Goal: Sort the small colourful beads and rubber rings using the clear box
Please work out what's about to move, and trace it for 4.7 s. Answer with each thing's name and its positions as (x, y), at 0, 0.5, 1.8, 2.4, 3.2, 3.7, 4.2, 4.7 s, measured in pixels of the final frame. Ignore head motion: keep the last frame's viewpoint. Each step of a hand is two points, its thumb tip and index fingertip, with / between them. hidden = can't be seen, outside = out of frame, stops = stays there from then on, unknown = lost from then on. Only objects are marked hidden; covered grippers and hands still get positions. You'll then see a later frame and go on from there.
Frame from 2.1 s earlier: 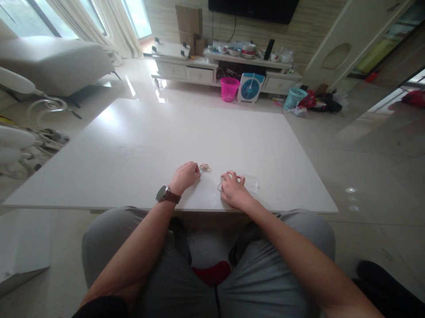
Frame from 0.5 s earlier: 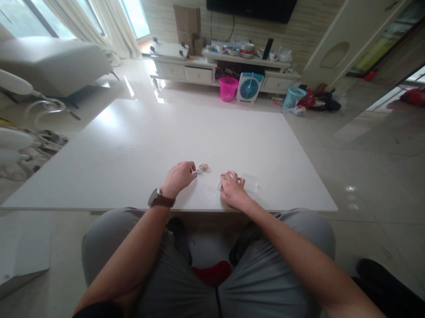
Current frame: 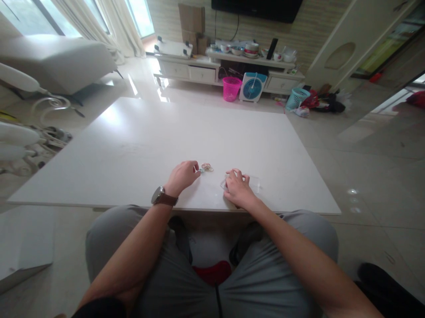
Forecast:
small pale rubber ring: (197, 170) (198, 170) (212, 180) (221, 183) (226, 176) (230, 174) (231, 181) (231, 181)
left hand: (199, 172)/(198, 173) (200, 172)/(199, 173) (211, 180)/(213, 181) (226, 189)/(222, 183) (193, 168)/(195, 167) (200, 170)/(202, 171) (219, 187)/(217, 189) unknown
right hand: (228, 190)/(226, 187) (231, 191)/(223, 187) (228, 189)/(228, 189) (216, 182)/(226, 182) (225, 173)/(230, 172) (228, 171)/(230, 171) (179, 221)/(180, 201) (186, 211)/(186, 192)

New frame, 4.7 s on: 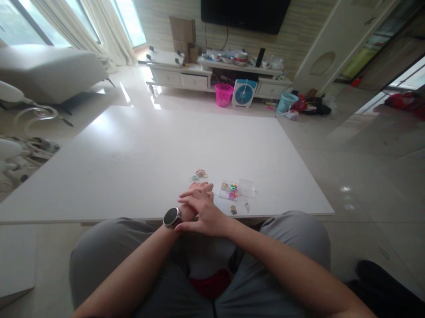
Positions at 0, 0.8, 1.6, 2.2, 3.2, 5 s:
right hand: (179, 221)/(179, 201) (225, 184)/(224, 188) (227, 182)/(225, 184) (224, 180)/(221, 182) (188, 219)/(182, 211) (184, 233)/(176, 222)

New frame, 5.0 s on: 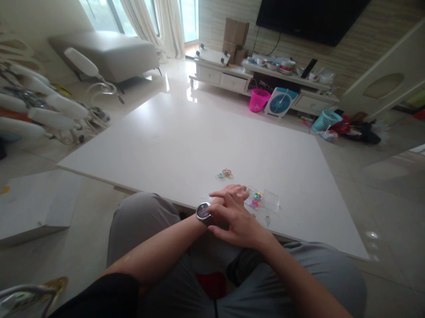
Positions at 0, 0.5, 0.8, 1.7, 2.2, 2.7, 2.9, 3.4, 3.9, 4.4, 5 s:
right hand: (211, 227)/(206, 214) (211, 224)/(207, 207) (212, 224)/(209, 210) (212, 224)/(208, 208) (218, 217)/(214, 201) (253, 190)/(253, 181) (255, 191)/(253, 182) (262, 187)/(261, 183) (248, 195)/(250, 193) (252, 196)/(251, 192) (252, 194)/(251, 193)

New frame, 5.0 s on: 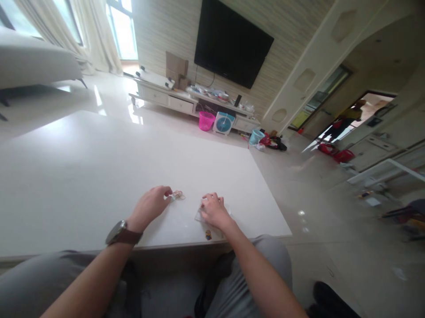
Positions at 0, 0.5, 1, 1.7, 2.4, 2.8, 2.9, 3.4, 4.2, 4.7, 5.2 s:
small pale rubber ring: (169, 196) (169, 198) (170, 197) (170, 198) (171, 198) (171, 199) (171, 198) (196, 205) (195, 202) stops
left hand: (169, 197)/(171, 198) (170, 197)/(171, 198) (171, 197)/(172, 199) (171, 199)/(172, 200) (171, 200)/(172, 200) (171, 200)/(173, 200) (171, 200)/(173, 200) (198, 212)/(198, 202) (195, 203)/(194, 204) stops

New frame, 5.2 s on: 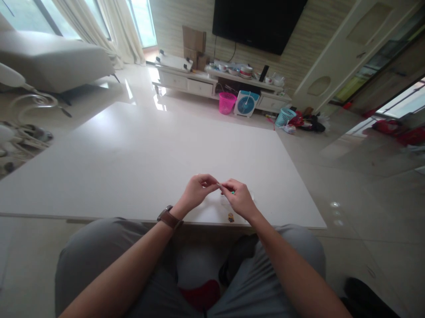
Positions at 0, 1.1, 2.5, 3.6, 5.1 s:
left hand: (220, 186)/(218, 187) (219, 187)/(216, 189) (219, 186)/(215, 191) (205, 178)/(205, 180) (205, 189)/(209, 191)
right hand: (218, 186)/(215, 190) (216, 189)/(218, 189) (219, 187)/(220, 190) (224, 182)/(224, 179) (235, 196)/(232, 195)

